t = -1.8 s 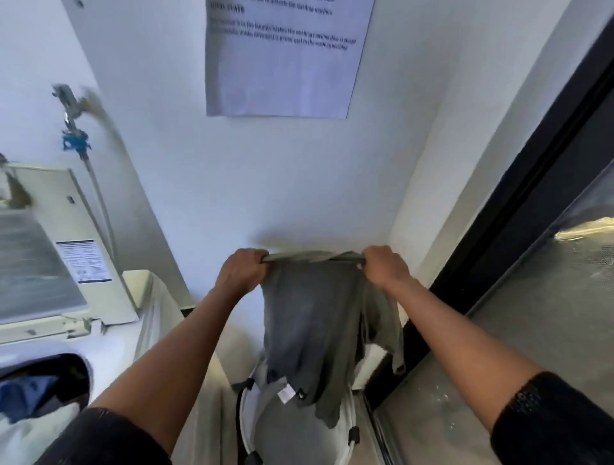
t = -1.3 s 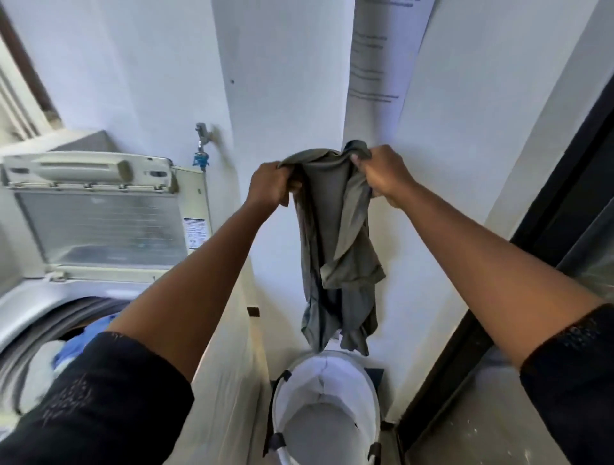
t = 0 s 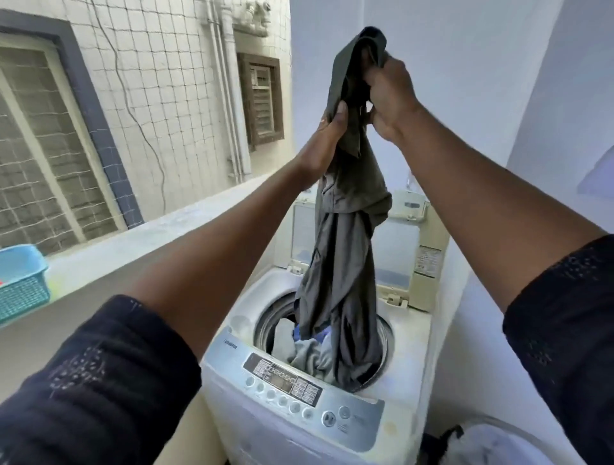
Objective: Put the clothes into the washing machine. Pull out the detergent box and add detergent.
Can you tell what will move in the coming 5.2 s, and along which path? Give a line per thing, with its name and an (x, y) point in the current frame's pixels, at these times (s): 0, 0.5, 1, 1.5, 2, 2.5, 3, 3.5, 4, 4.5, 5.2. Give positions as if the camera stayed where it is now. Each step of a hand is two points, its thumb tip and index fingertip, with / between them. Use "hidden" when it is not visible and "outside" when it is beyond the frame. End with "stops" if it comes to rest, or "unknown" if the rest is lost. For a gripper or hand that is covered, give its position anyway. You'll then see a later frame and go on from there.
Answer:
grey-green garment: (345, 225) (317, 308) (317, 328) (324, 348) (317, 340) stops
left hand: (343, 106)/(353, 107) (319, 278)/(319, 277) (306, 366)/(313, 326) (309, 386)/(316, 364) (330, 345)/(317, 340) (332, 290)/(341, 301) (334, 284)/(342, 302) (331, 286)/(342, 296) (319, 287)/(337, 307) (313, 303)/(331, 314) (289, 289)/(299, 299)
right hand: (357, 65)/(346, 60) (347, 254)/(352, 258) (317, 344)/(343, 310) (315, 389)/(340, 368) (337, 345)/(340, 339) (356, 296)/(347, 296) (355, 295)/(349, 295) (356, 293)/(351, 292) (354, 300)/(351, 300) (354, 306)/(345, 311) (309, 286)/(313, 294)

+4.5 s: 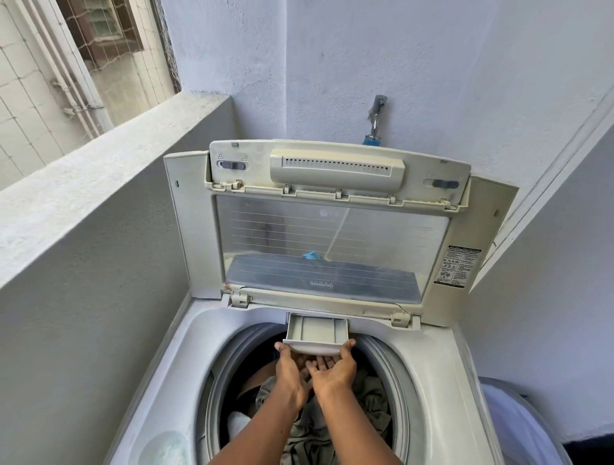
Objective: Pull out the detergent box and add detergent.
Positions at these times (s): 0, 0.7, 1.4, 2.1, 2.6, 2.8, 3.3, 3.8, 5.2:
left hand: (278, 341)/(305, 346) (241, 354)/(258, 353) outside unknown
right hand: (345, 338)/(327, 341) (283, 350)/(287, 351) outside unknown

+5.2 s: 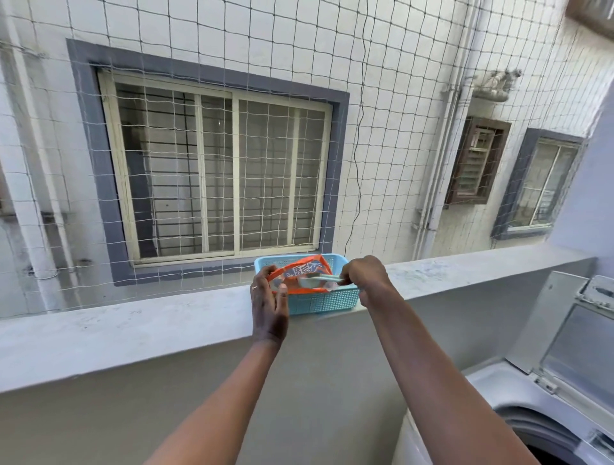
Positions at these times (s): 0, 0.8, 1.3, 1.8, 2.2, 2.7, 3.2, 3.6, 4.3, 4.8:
white detergent drawer: (598, 451) (598, 451) (598, 451) (598, 451) (598, 451) outside outside outside outside outside
mint green detergent scoop: (321, 280) (365, 297) (480, 349) outside outside outside outside outside outside (566, 396)
left hand: (283, 283)/(273, 265) (327, 325)/(347, 323) (430, 350)/(452, 352) (545, 399)/(563, 404) (605, 457)/(554, 429) outside/(578, 431) outside/(580, 434) outside/(577, 430) outside/(567, 422) (524, 384)/(501, 360)
right hand: (342, 279)/(344, 277) (393, 306)/(398, 303) (510, 367)/(517, 361) outside outside outside outside outside outside (595, 419)/(592, 420)

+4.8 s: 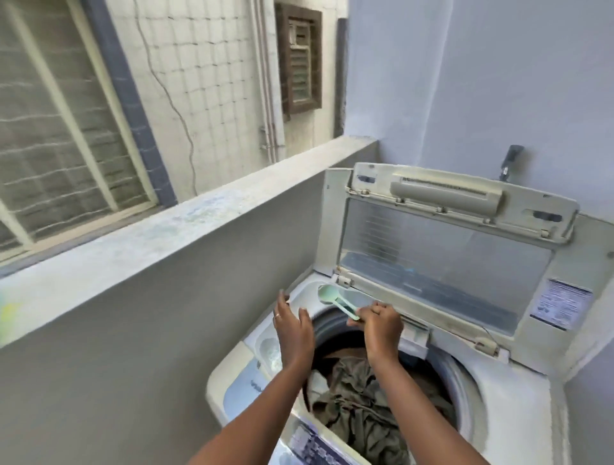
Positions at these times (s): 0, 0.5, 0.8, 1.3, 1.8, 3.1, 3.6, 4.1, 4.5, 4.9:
white detergent drawer: (413, 337) (413, 337) (413, 337) (413, 337) (413, 337) (413, 337) (413, 337) (397, 327) (398, 323) (400, 320)
mint green detergent scoop: (337, 300) (130, 283) outside outside hidden hidden hidden hidden hidden hidden
left hand: (300, 308)/(281, 290) (90, 342)/(57, 308) outside outside outside (328, 344)/(325, 348) (362, 325)/(363, 340) (370, 322)/(382, 324) (374, 313)/(382, 317) (376, 308)/(385, 311)
right hand: (358, 312)/(356, 314) (165, 297)/(164, 295) outside outside outside (401, 356)/(397, 371) (415, 342)/(408, 355) (414, 343)/(412, 339) (415, 337)/(415, 331) (418, 331)/(421, 326)

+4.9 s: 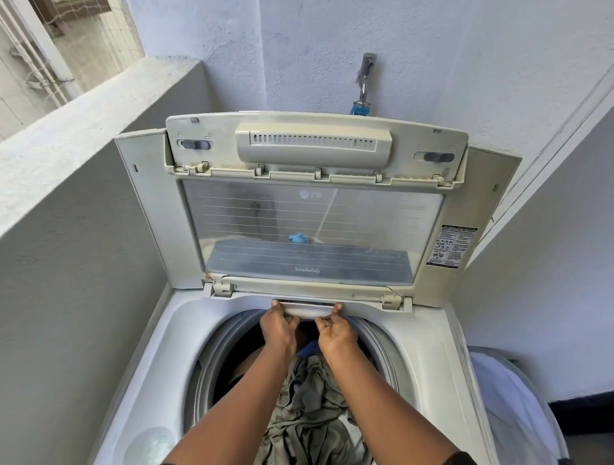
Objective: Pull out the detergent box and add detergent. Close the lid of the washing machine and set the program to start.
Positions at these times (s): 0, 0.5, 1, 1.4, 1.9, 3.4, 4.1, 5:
white detergent drawer: (307, 310) (308, 309) (310, 309) (306, 325) (306, 325) hidden hidden hidden
folding washing machine lid with window: (312, 211) (312, 211) (312, 211) (312, 211) (316, 207) (299, 381) (297, 373) (297, 408)
left hand: (276, 302)/(288, 304) (281, 297)/(291, 299) (282, 293)/(286, 304) (219, 249)/(219, 224) (289, 120)/(286, 105) outside outside outside
right hand: (328, 308)/(329, 304) (334, 299)/(327, 307) (333, 304)/(329, 297) (353, 244)/(342, 247) (337, 120)/(350, 108) outside outside outside

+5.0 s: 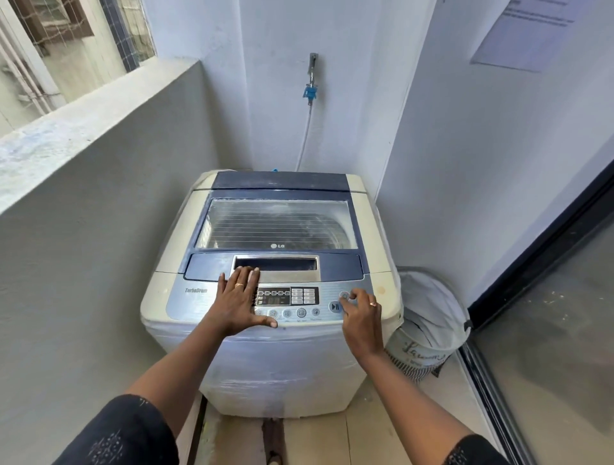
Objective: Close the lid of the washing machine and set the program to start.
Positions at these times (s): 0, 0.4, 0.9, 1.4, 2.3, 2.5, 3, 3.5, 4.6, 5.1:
left hand: (280, 321)/(256, 267) (279, 326)/(256, 267) (280, 328)/(256, 271) (279, 325)/(256, 270) (277, 326)/(254, 273) (275, 321)/(269, 292) (282, 348)/(293, 319) (278, 345)/(291, 317) (266, 249)/(280, 252) (261, 250)/(278, 256)
right hand: (348, 313)/(342, 304) (351, 307)/(345, 301) (354, 312)/(344, 301) (352, 306)/(348, 296) (340, 342)/(335, 300) (318, 346)/(307, 312) (324, 338)/(315, 308) (338, 326)/(333, 304) (306, 253)/(291, 259) (291, 244)/(273, 266)

